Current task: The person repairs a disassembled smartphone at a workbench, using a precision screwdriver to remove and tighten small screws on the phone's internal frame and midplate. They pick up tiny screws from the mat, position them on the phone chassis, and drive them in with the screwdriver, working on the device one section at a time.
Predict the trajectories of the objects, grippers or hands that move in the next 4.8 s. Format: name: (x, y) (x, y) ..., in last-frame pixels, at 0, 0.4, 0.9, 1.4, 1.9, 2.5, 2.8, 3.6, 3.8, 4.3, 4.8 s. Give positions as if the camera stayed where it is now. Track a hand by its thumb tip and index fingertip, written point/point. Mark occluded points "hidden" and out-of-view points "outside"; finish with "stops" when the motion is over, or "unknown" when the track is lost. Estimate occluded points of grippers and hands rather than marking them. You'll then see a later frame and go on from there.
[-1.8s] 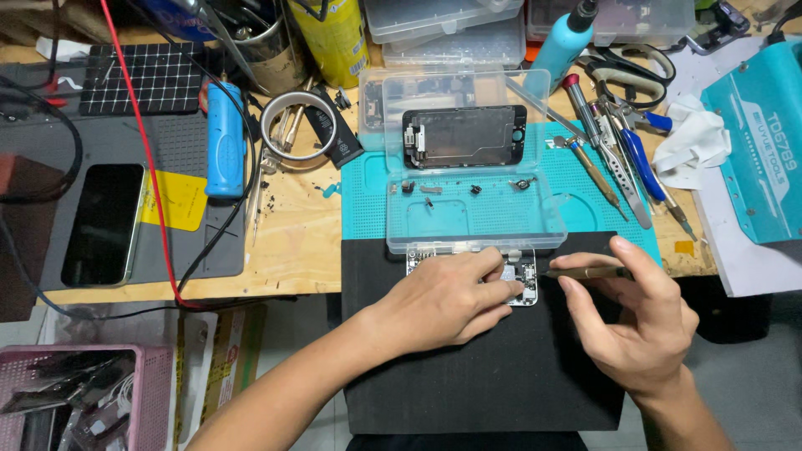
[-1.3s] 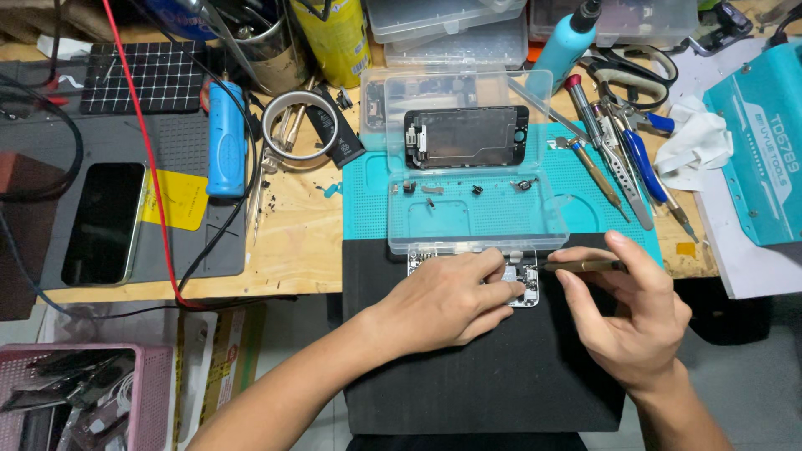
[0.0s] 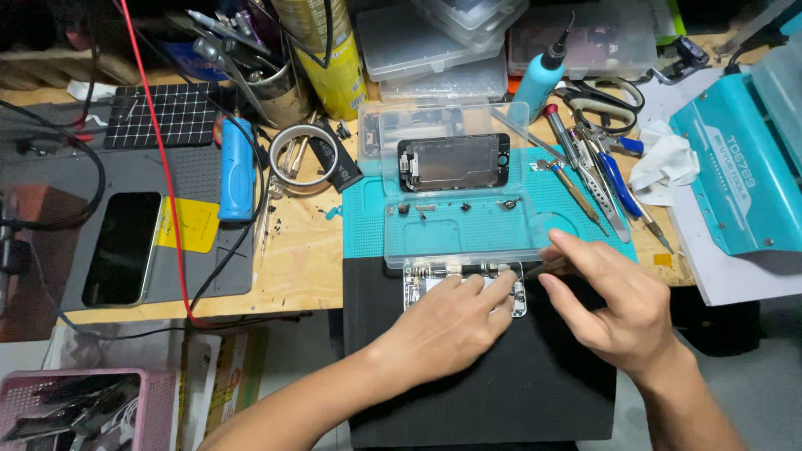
bronze precision screwdriver: (546, 267) (539, 269) (541, 264) (543, 259) (551, 259) (544, 267) (541, 266) (545, 284) (544, 284) (529, 285) (561, 279)
left hand: (489, 327)/(499, 303) (505, 323)/(495, 314) (506, 320)/(492, 316) (504, 318)/(489, 315) (495, 322)/(496, 311) stops
right hand: (548, 277)/(557, 229) (543, 283)/(542, 241) (541, 276)/(549, 227) (541, 273)/(551, 223) (540, 267)/(558, 223) (544, 278)/(552, 232) (543, 279)/(551, 230) (541, 293)/(557, 251) (540, 291)/(557, 251) (529, 301)/(530, 257) (557, 284)/(583, 237)

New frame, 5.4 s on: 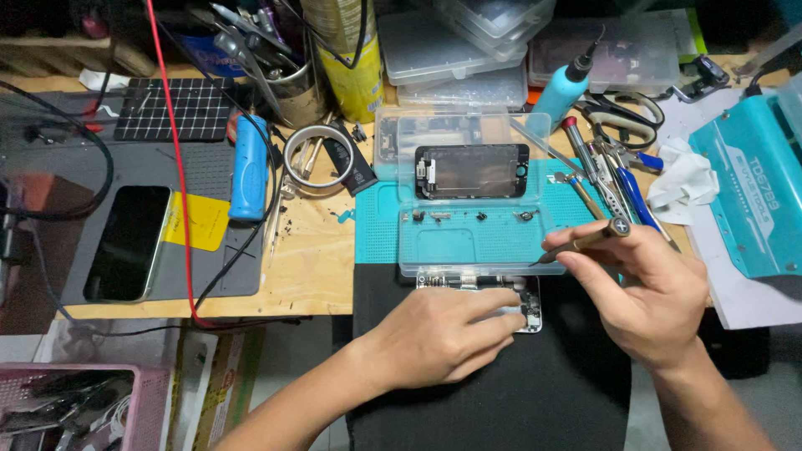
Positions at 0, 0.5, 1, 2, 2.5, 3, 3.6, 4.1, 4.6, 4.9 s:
bronze precision screwdriver: (584, 241) (549, 207) (516, 204) (566, 220) (569, 226) (602, 253) (594, 257) (592, 271) (604, 285) (590, 320)
left hand: (506, 345)/(516, 325) (465, 291)/(454, 290) (464, 291)/(448, 283) (484, 267)/(468, 246) (493, 271)/(485, 263) (487, 262)/(473, 261) (491, 264)/(477, 263) (493, 269)/(482, 267) (503, 300)/(481, 273) (509, 348)/(520, 317)
right hand: (570, 255)/(579, 233) (535, 213)/(544, 194) (506, 213)/(511, 198) (581, 212)/(575, 205) (584, 215)/(576, 219) (598, 264)/(676, 184) (585, 269)/(645, 199) (574, 281)/(648, 219) (591, 292)/(663, 244) (576, 327)/(602, 281)

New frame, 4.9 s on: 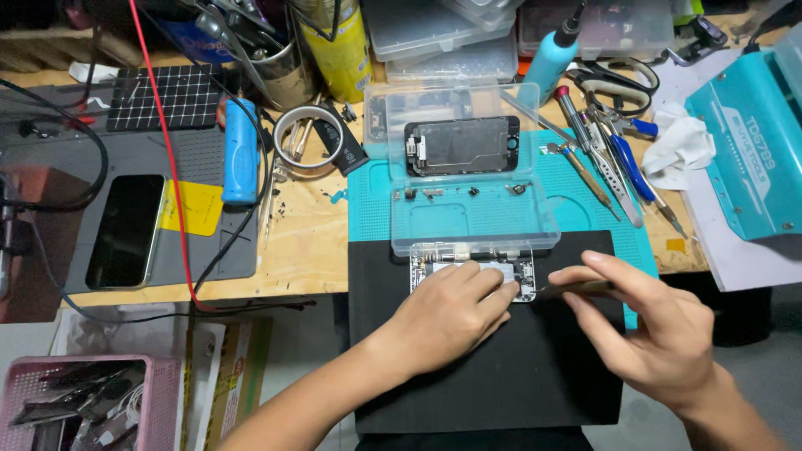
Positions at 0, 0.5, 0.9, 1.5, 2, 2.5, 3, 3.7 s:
bronze precision screwdriver: (583, 287) (562, 294) (558, 293) (541, 294) (533, 300) (531, 301) (528, 306) (525, 300)
right hand: (570, 295)/(592, 247) (552, 306)/(566, 262) (548, 305)/(559, 261) (536, 309)/(539, 263) (548, 310)/(546, 282) (555, 318)/(543, 292) (544, 315)/(536, 291) (542, 316)/(532, 285)

